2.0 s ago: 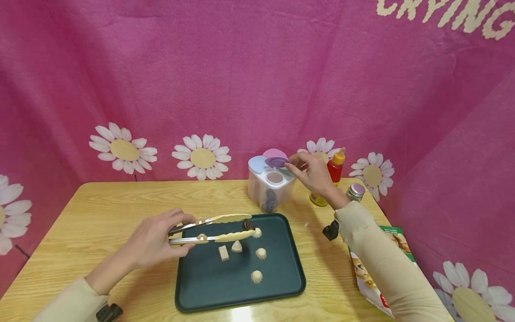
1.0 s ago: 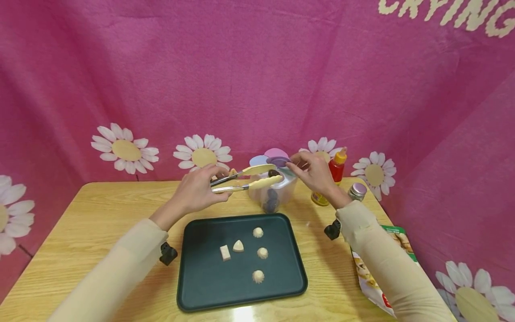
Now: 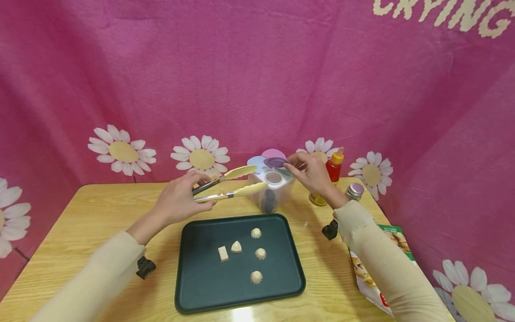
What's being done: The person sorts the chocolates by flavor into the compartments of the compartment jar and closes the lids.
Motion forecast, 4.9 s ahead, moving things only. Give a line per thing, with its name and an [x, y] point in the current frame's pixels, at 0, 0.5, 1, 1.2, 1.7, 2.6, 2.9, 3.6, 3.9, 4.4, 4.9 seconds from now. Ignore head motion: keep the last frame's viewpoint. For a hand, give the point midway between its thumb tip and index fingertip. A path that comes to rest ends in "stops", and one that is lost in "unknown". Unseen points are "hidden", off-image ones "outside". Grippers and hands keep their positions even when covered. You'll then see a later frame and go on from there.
metal tongs with yellow tips: [221, 188] [176, 207] [145, 227] [143, 234] [140, 238] [136, 241] stops
left hand: [217, 191] [175, 210] [148, 230] [148, 237] [143, 241] [140, 242] [148, 226] [222, 190] [252, 177] [274, 161] [273, 170]

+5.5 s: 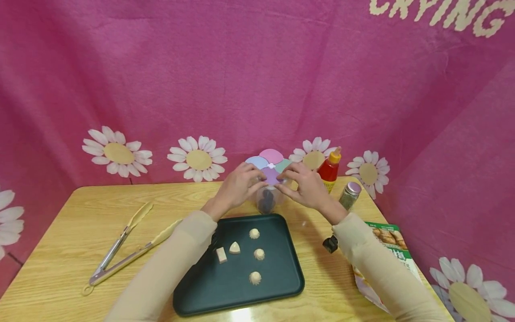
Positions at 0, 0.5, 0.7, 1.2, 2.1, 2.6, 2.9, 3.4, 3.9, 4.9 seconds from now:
purple flip lid: [270, 175] [271, 176] [271, 177] [275, 178] [258, 172] [253, 167] stops
green flip lid: [282, 165] [282, 165] [282, 165] [283, 167] [276, 174] [269, 176] [269, 177] [268, 177] [269, 175] [271, 162]
left hand: [269, 182] [270, 183] [270, 183] [278, 181] [261, 178] [252, 173] [254, 176] stops
right hand: [280, 183] [279, 184] [279, 184] [288, 170] [282, 175] [278, 181] [279, 181] [275, 183] [275, 179] [284, 162]

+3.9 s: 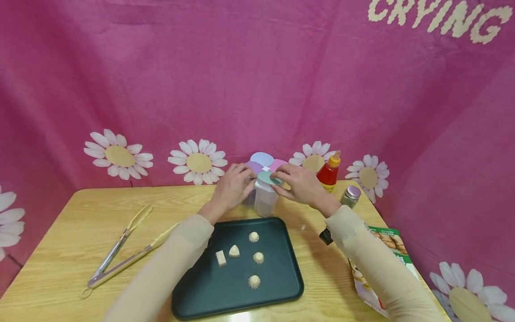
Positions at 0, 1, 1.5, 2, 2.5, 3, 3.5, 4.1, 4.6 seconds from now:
metal tongs with yellow tips: [129, 249] [129, 249] [129, 249] [129, 249] [139, 243] [140, 236] [156, 235] [170, 267] [180, 268]
green flip lid: [269, 178] [271, 165] stops
left hand: [258, 179] [257, 179] [208, 201] [154, 227] [146, 240] [151, 231] [165, 237] [184, 264] [189, 268]
right hand: [275, 182] [283, 165] stops

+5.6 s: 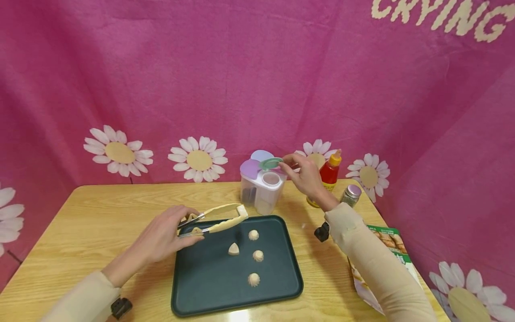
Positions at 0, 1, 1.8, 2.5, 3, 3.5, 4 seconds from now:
metal tongs with yellow tips: [201, 225] [234, 187] [200, 236] [195, 256] [201, 246] [217, 212] [232, 187]
rectangular white chocolate: [242, 211] [270, 177] hidden hidden hidden hidden hidden
triangular white chocolate: [233, 250] [233, 250] [233, 250] [233, 250] [239, 239] [255, 202] [267, 178]
left hand: [207, 225] [239, 190] [207, 234] [203, 254] [208, 245] [223, 212] [237, 190]

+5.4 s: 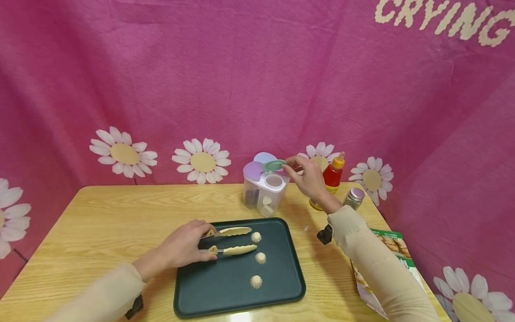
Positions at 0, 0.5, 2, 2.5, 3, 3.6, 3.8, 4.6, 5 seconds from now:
metal tongs with yellow tips: [216, 243] [222, 240] [243, 187] [230, 198] [218, 242] [225, 257] [225, 257] [225, 220] [232, 188]
round white chocolate: [256, 237] [256, 235] [276, 178] hidden hidden hidden hidden hidden hidden
round white chocolate: [261, 258] [261, 258] [261, 258] [261, 258] [261, 258] [261, 258] [260, 254] [262, 215] [268, 181]
left hand: [221, 242] [227, 239] [246, 190] [235, 199] [224, 241] [230, 254] [230, 254] [228, 221] [237, 191]

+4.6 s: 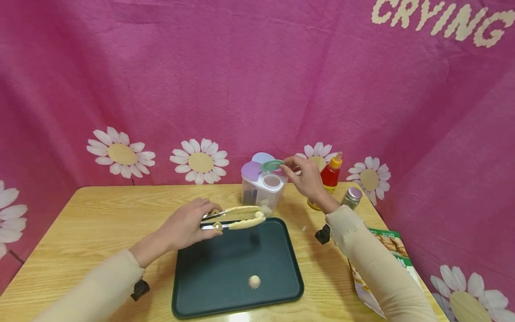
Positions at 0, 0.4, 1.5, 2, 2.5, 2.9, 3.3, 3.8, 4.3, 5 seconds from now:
metal tongs with yellow tips: [223, 220] [230, 188] [223, 226] [218, 267] [219, 279] [219, 266] [227, 225] [239, 192] [242, 183] [231, 189]
round white chocolate: [260, 215] [266, 180] hidden hidden hidden hidden hidden hidden hidden hidden
round ridged white chocolate: [254, 282] [254, 282] [254, 282] [254, 282] [254, 282] [255, 267] [261, 222] [271, 187] [272, 177] hidden
left hand: [226, 221] [235, 191] [227, 225] [224, 265] [225, 276] [225, 264] [230, 225] [242, 196] [245, 187] [234, 193]

